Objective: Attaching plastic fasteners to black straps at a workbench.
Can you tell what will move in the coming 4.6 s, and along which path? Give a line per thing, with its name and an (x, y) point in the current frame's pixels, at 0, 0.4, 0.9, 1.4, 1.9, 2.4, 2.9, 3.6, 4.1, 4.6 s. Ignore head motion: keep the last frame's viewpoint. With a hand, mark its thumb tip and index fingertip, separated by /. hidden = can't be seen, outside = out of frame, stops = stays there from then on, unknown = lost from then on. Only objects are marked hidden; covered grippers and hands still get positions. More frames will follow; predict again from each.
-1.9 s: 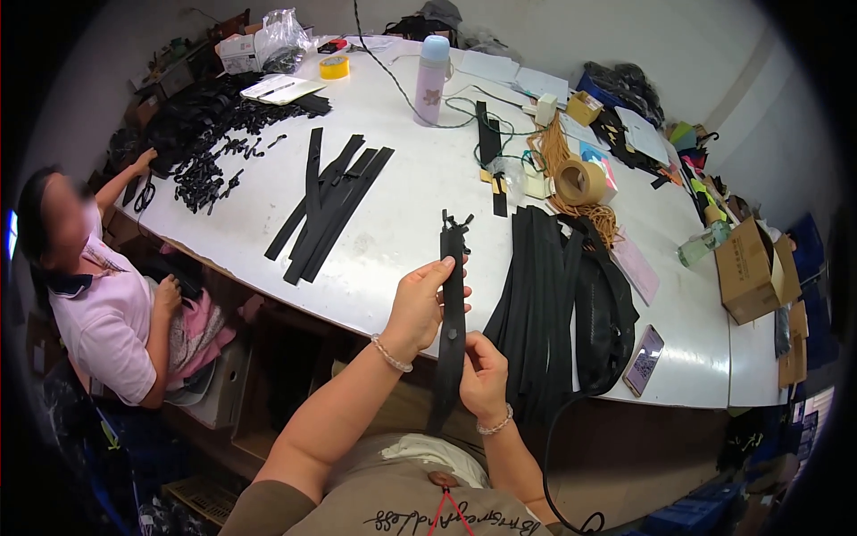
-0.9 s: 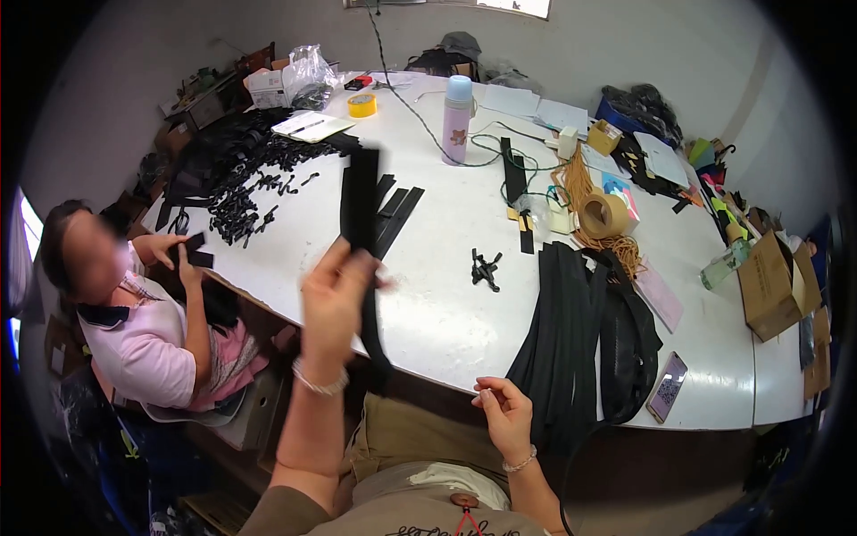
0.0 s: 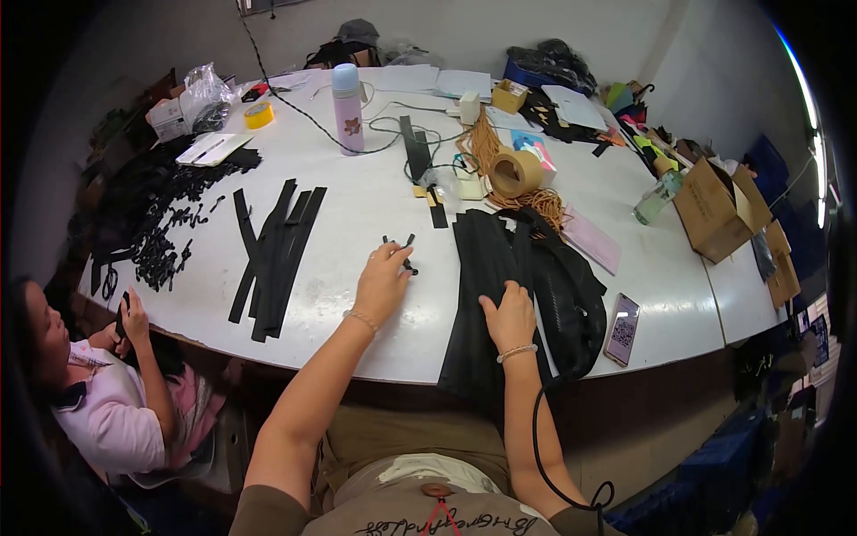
black zipper strap: hidden hidden (462, 307) (473, 313) (455, 346) (448, 375) (437, 399) (431, 424) (426, 425) (428, 415)
left hand: (405, 272)/(407, 256) (404, 277)/(405, 261) (458, 289)/(462, 283) (463, 292)/(469, 294) (448, 360)/(453, 355) (435, 407)/(445, 401) (433, 404)/(434, 400) (423, 377)/(422, 375) (411, 357)/(408, 353) (413, 318)/(413, 311)
right hand: (495, 298)/(508, 287) (497, 300)/(500, 297) (463, 318)/(479, 296) (499, 313)/(499, 308) (496, 326)/(499, 309) (458, 378)/(459, 380) (445, 400)/(446, 408) (448, 374)/(442, 385) (460, 362)/(445, 367) (436, 370)/(441, 363)

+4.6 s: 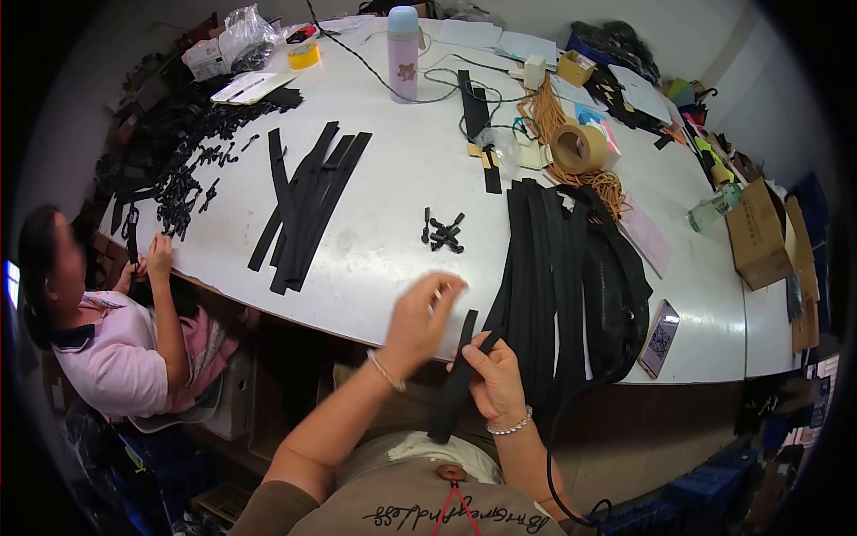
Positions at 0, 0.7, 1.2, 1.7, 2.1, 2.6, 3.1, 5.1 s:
black zipper strap: (451, 398) (461, 414) (482, 426) (482, 427) (482, 429) (484, 430) (491, 429) (483, 433)
small black plastic fastener: (426, 225) (430, 293) (459, 340) (464, 354) (466, 357) (465, 358) (469, 362) (465, 376)
left hand: (454, 289)/(455, 282) (428, 277)/(432, 260) (447, 331)/(464, 323) (450, 346)/(465, 343) (452, 349)/(467, 346) (451, 349)/(467, 350) (459, 357)/(468, 354) (458, 379)/(465, 365)
right hand: (469, 351)/(475, 343) (471, 365)/(474, 355) (477, 378)/(482, 372) (476, 383)/(481, 375) (472, 389)/(479, 377) (474, 389)/(481, 379) (481, 378)/(481, 382) (476, 379)/(474, 397)

